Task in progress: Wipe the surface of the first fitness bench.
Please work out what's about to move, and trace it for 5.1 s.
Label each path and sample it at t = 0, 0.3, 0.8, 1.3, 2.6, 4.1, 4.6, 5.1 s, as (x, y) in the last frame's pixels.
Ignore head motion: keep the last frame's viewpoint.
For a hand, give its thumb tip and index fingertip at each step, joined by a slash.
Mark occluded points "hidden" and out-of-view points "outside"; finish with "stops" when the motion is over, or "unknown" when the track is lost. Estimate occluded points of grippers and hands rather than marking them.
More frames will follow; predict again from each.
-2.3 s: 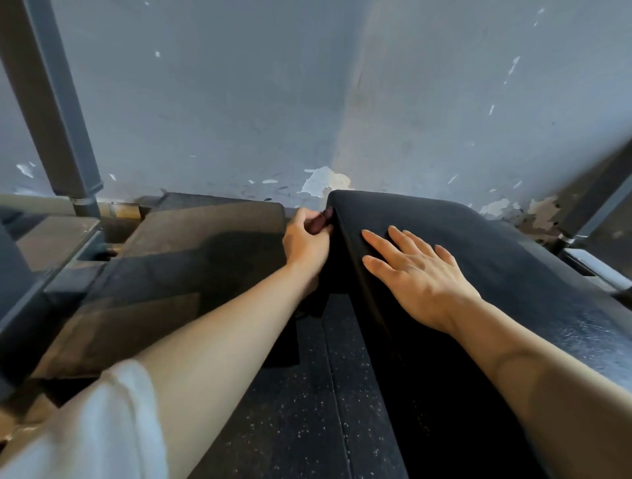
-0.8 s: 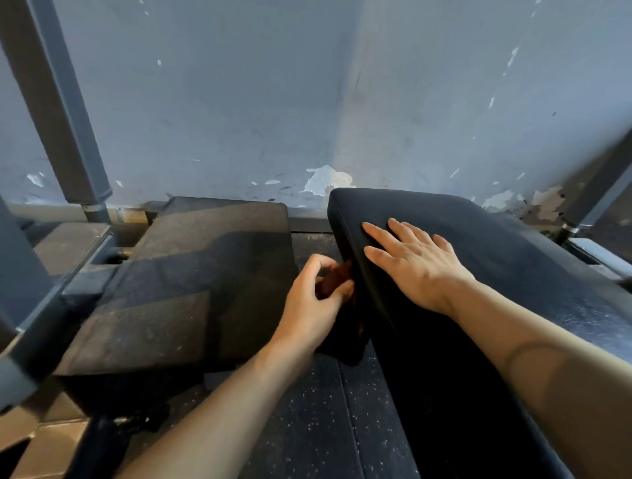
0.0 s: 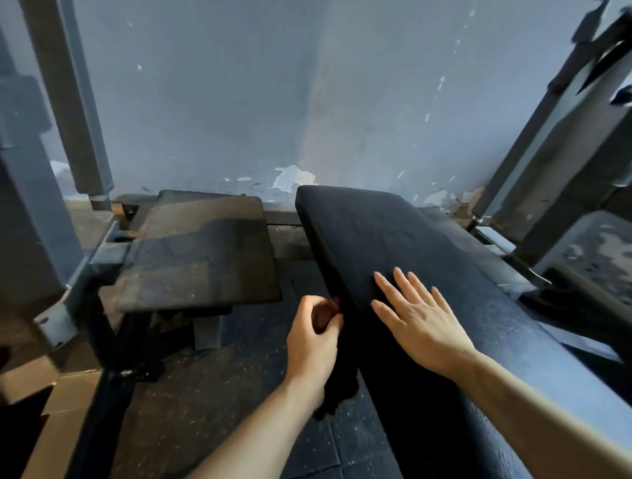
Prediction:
dark red cleaning cloth: (331, 326) (354, 379) (403, 436) outside (353, 236) outside outside outside
left hand: (340, 315)/(336, 309) (369, 365)/(363, 362) (415, 429)/(411, 412) outside (362, 283)/(324, 250) outside outside (556, 444)/(568, 406)
right hand: (376, 303)/(376, 268) (385, 357)/(389, 309) outside/(427, 413) outside (355, 238)/(339, 222) outside outside outside

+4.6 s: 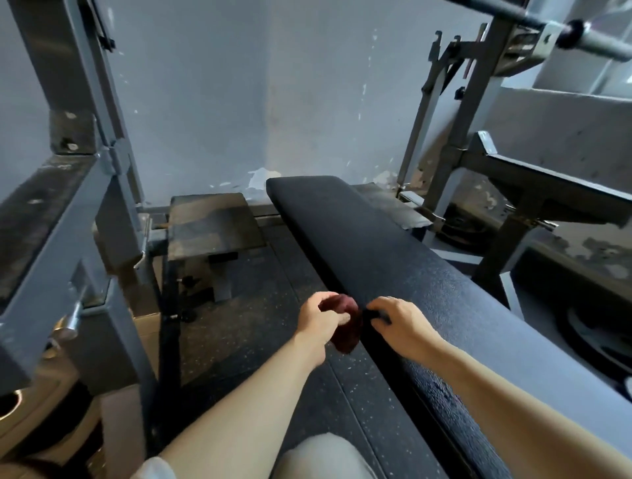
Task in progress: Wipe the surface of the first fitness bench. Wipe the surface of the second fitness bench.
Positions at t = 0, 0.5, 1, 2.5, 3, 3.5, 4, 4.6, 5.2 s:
dark red cleaning cloth: (344, 321) (364, 253) (411, 216) hidden hidden hidden hidden hidden hidden
left hand: (347, 318)/(341, 296) (354, 239)/(358, 228) (386, 194)/(385, 189) unknown
right hand: (374, 319)/(365, 304) (367, 262)/(379, 254) (436, 218)/(452, 215) unknown

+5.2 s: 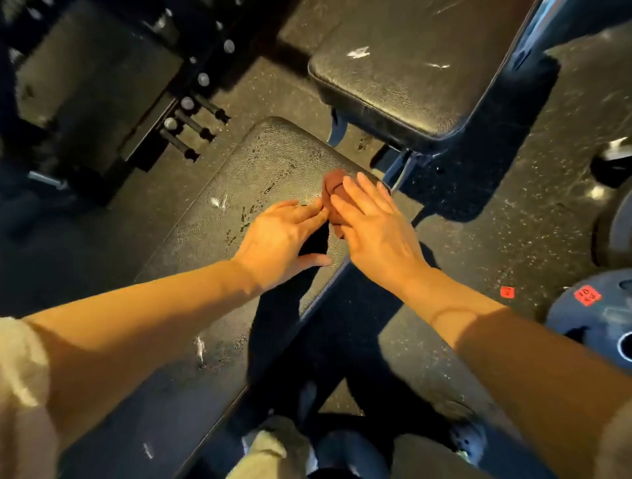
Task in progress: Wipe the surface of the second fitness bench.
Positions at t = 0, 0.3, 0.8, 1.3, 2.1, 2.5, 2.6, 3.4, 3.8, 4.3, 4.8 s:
dark red cleaning cloth: (338, 198) (341, 185) (348, 183) (340, 191) (326, 190) (297, 167) (299, 158) (271, 126) (255, 135) (289, 161) (316, 176)
left hand: (327, 265)/(318, 215) (335, 260)/(321, 216) (333, 261)/(321, 221) (340, 251)/(335, 198) (298, 245)/(296, 187) (290, 246)/(287, 177) (290, 245)/(287, 178) (291, 243)/(287, 177) (289, 241)/(285, 180) (239, 259)/(235, 214) (239, 255)/(233, 210)
right hand: (345, 224)/(338, 197) (351, 220)/(344, 193) (355, 201)/(348, 169) (338, 218)/(334, 183) (328, 217)/(316, 179) (303, 191)/(292, 154) (304, 177)/(292, 142) (271, 142)/(256, 118) (260, 154)/(242, 139) (244, 171)/(229, 147) (269, 177)/(258, 147)

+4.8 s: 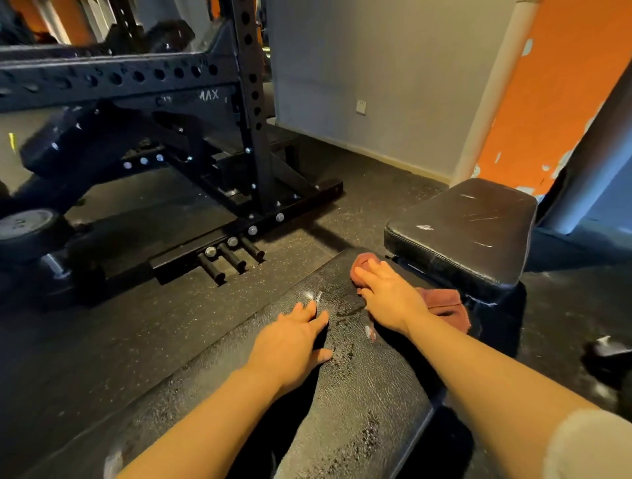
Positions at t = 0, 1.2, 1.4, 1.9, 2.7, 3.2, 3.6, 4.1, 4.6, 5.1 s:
dark red cleaning cloth: (405, 293) (392, 330) (418, 321) (453, 350) (352, 336) (351, 300) (306, 290) (316, 276) (316, 276) (281, 293)
left hand: (331, 349)/(331, 303) (391, 415)/(385, 370) (380, 428)/(378, 381) (394, 404)/(389, 360) (366, 404)/(342, 354) (308, 360)/(303, 319) (301, 355)/(297, 311) (303, 351)/(297, 303) (304, 349)/(298, 301) (304, 352)/(300, 310)
right hand: (361, 286)/(353, 262) (406, 352)/(385, 323) (421, 346)/(406, 315) (450, 337)/(424, 319) (352, 378)/(344, 342) (341, 319)/(336, 300) (298, 306)/(295, 294) (317, 286)/(303, 280) (315, 288)/(302, 275) (292, 310)/(271, 295)

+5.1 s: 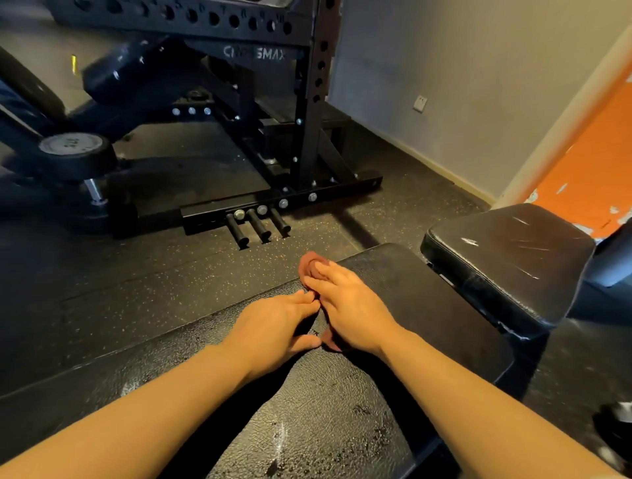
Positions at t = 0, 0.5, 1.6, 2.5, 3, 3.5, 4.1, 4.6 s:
dark red cleaning cloth: (315, 272) (338, 278) (379, 395) (353, 428) (357, 448) (291, 431) (276, 365) (276, 344)
left hand: (329, 335)/(332, 293) (288, 364)/(294, 326) outside/(353, 446) outside/(296, 460) outside/(272, 432) (222, 432)/(221, 383) (225, 427)/(226, 379) (225, 433)/(225, 383)
right hand: (322, 291)/(304, 271) (342, 297)/(325, 271) (393, 436)/(363, 391) outside/(340, 434) (348, 408)/(330, 368) (283, 405)/(253, 365) (266, 336)/(238, 302) (268, 314)/(250, 284)

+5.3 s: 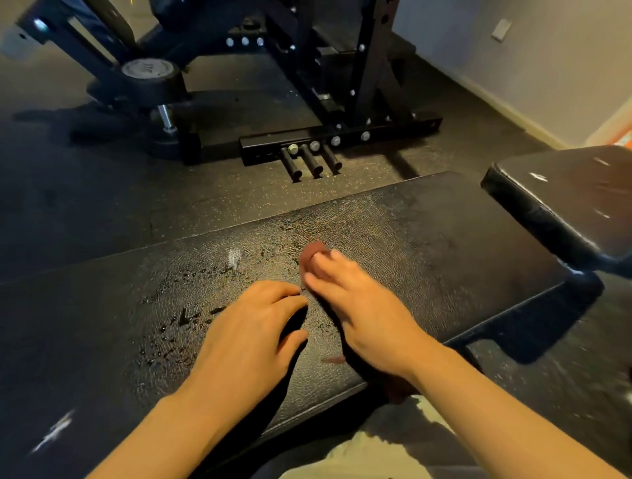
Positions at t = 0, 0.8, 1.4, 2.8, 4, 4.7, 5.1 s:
dark red cleaning cloth: (321, 269) (392, 305) (358, 333) (264, 292) (270, 310) (244, 346) (261, 375)
left hand: (304, 342)/(305, 307) (304, 368)/(309, 334) (263, 349)/(262, 315) (221, 263)/(217, 234) (277, 288)/(289, 240) (255, 318)/(250, 267) (272, 353)/(258, 299)
right hand: (341, 302)/(308, 266) (411, 337)/(381, 292) (353, 297)/(336, 252) (285, 221)/(282, 184) (304, 275)/(292, 241) (316, 292)/(299, 253) (345, 333)/(324, 293)

